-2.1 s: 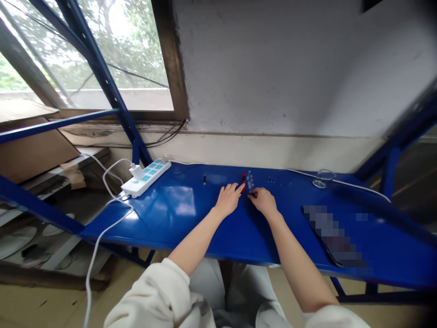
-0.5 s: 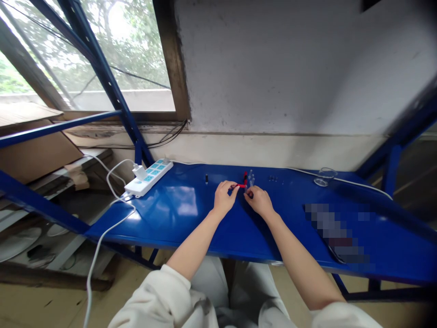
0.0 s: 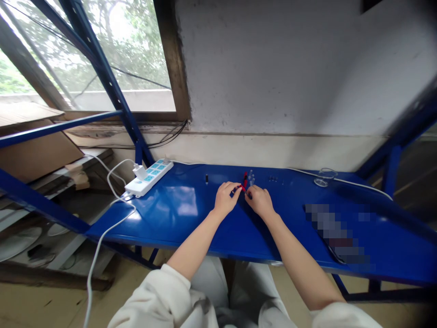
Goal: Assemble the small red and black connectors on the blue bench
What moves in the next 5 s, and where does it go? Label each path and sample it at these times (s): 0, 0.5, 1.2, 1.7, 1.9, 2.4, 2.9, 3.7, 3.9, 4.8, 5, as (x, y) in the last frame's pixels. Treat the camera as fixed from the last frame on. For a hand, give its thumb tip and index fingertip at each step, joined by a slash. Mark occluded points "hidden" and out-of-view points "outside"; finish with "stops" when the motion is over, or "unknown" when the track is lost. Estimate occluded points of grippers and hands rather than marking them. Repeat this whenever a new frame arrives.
red connector: (242, 189) (243, 192) (224, 184) (212, 180) stops
red connector: (245, 182) (245, 182) (245, 182) (245, 182) (245, 182) (245, 182) (245, 182) (240, 184) (235, 183) stops
left hand: (240, 189)/(242, 186) (241, 192)/(242, 192) (214, 176)/(213, 175) (211, 176)/(211, 177) (210, 176)/(211, 176) (211, 176)/(211, 176) (237, 177)/(241, 171) (237, 183)/(239, 182) (231, 183)/(232, 181) stops
right hand: (249, 194)/(248, 196) (247, 194)/(247, 196) (245, 194)/(243, 195) (245, 194)/(243, 195) (246, 193)/(244, 195) (246, 193)/(244, 195) (253, 192)/(253, 193) (249, 193)/(249, 187) (248, 193)/(248, 187) (246, 189)/(244, 189) (251, 185)/(249, 184)

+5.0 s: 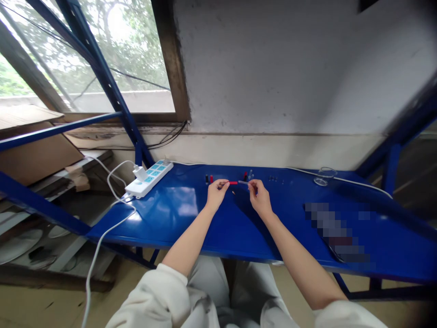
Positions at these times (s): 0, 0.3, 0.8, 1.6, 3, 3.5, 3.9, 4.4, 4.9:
red connector: (234, 183) (233, 183) (240, 186) (220, 175) (215, 177) stops
black connector: hidden hidden hidden hidden (246, 179) (246, 179) (244, 180) (242, 180) (231, 186)
clear plastic sleeve: (243, 182) (242, 183) (242, 186) (220, 173) (215, 175) stops
left hand: (229, 183)/(228, 182) (229, 183)/(229, 181) (237, 187)/(236, 184) (220, 173)/(220, 172) (216, 178)/(215, 178) (226, 176)/(228, 170) (243, 185)/(248, 173) (241, 181)/(243, 181) (232, 186)/(232, 184)

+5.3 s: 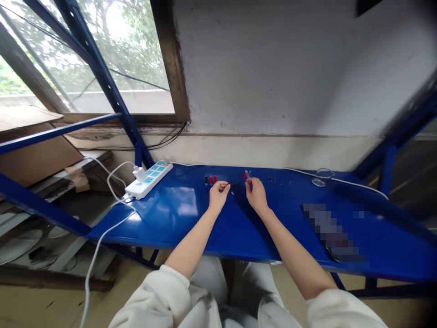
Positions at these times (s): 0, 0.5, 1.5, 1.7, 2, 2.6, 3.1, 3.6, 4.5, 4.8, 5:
black connector: (230, 184) (229, 182) (236, 185) (228, 178) (224, 177) (220, 179) stops
clear plastic sleeve: (247, 178) (240, 180) (238, 185) (230, 178) (224, 174) hidden hidden hidden (219, 176) stops
left hand: (230, 186)/(228, 184) (227, 184)/(225, 183) (234, 186)/(233, 184) (234, 180)/(235, 179) (224, 173)/(224, 173) (219, 176)/(220, 177) (218, 176)/(220, 177) (225, 172)/(227, 170) (243, 178)/(244, 178) (240, 179)/(241, 178) (238, 182)/(239, 181)

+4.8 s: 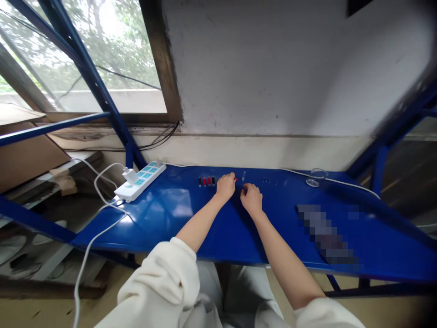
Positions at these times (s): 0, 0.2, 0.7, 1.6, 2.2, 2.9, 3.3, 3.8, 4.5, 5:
red connector: (236, 179) (234, 183) (231, 186) (226, 183) (224, 183) (223, 184) (224, 183) (229, 184) (224, 181) (220, 182)
clear plastic sleeve: (244, 176) (244, 176) (244, 176) (236, 180) (234, 181) (233, 182) (232, 182) (231, 184) (224, 180) (220, 179)
left hand: (235, 180)/(235, 180) (231, 184)/(233, 183) (227, 189)/(226, 188) (223, 186)/(221, 185) (221, 184)/(220, 182) (224, 184)/(219, 186) (222, 183)/(218, 185) (225, 184)/(224, 184) (205, 179)/(206, 180) (212, 182)/(213, 185)
right hand: (245, 190)/(244, 186) (241, 190)/(243, 183) (237, 185)/(240, 181) (243, 178)/(242, 180) (242, 179)/(241, 181) (241, 178)/(242, 180) (239, 178)/(240, 181) (235, 181)/(233, 182) (222, 186)/(223, 187) (219, 186)/(221, 185)

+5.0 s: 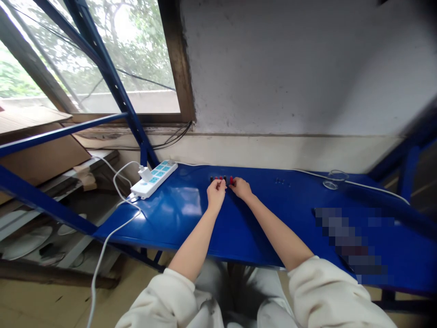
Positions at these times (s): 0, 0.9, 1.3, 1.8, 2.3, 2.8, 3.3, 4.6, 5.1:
red connector: (231, 181) (232, 180) (232, 180) (232, 180) (232, 180) (236, 183) (242, 186) (237, 191) (242, 191)
clear plastic sleeve: (231, 179) (232, 177) (232, 177) (232, 177) (234, 180) (236, 182) (239, 185) (239, 184) (246, 186)
left hand: (224, 181)/(225, 185) (239, 193)/(239, 197) (238, 193)/(240, 197) (238, 192)/(238, 197) (234, 187)/(229, 174) (233, 180)/(235, 178) (238, 185)/(239, 185) (237, 184)/(237, 189) (236, 184)/(238, 185)
right hand: (230, 186)/(232, 184) (248, 190)/(244, 191) (248, 190)/(244, 190) (248, 190)/(244, 191) (250, 189)/(245, 189) (248, 190)/(245, 190) (248, 184)/(248, 194) (240, 191)/(239, 193) (241, 192)/(244, 194)

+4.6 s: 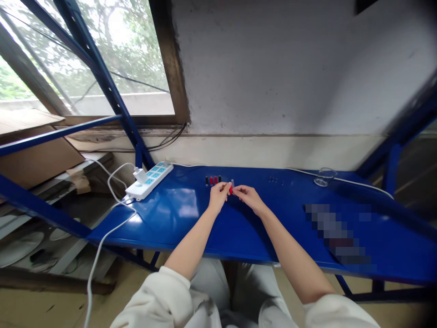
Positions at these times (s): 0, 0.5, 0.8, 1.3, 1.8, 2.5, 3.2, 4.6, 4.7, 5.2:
black connector: (220, 179) (220, 179) (220, 179) (220, 179) (220, 179) (227, 182) (235, 186) stops
red connector: (231, 190) (236, 190) (247, 174) stops
clear plastic sleeve: (220, 177) (220, 177) (220, 177) (220, 177) (220, 177) (226, 181) (233, 185) (228, 184) (224, 181) (230, 182)
clear plastic sleeve: (232, 183) (240, 185) (251, 175) stops
left hand: (231, 183)/(231, 188) (230, 184)/(232, 185) (233, 189)/(235, 194) (235, 191)/(236, 196) (234, 191)/(235, 196) (224, 184)/(219, 173) (232, 184)/(232, 183) (227, 181)/(228, 188) (223, 180)/(225, 187) (232, 184)/(232, 187)
right hand: (234, 191)/(233, 192) (235, 191)/(238, 193) (246, 176)/(248, 178) (246, 176)/(247, 176) (247, 177)/(248, 177) (251, 183)/(253, 180) (242, 181)/(242, 192) (238, 188)/(237, 187) (239, 188)/(237, 187) (234, 189)/(234, 188)

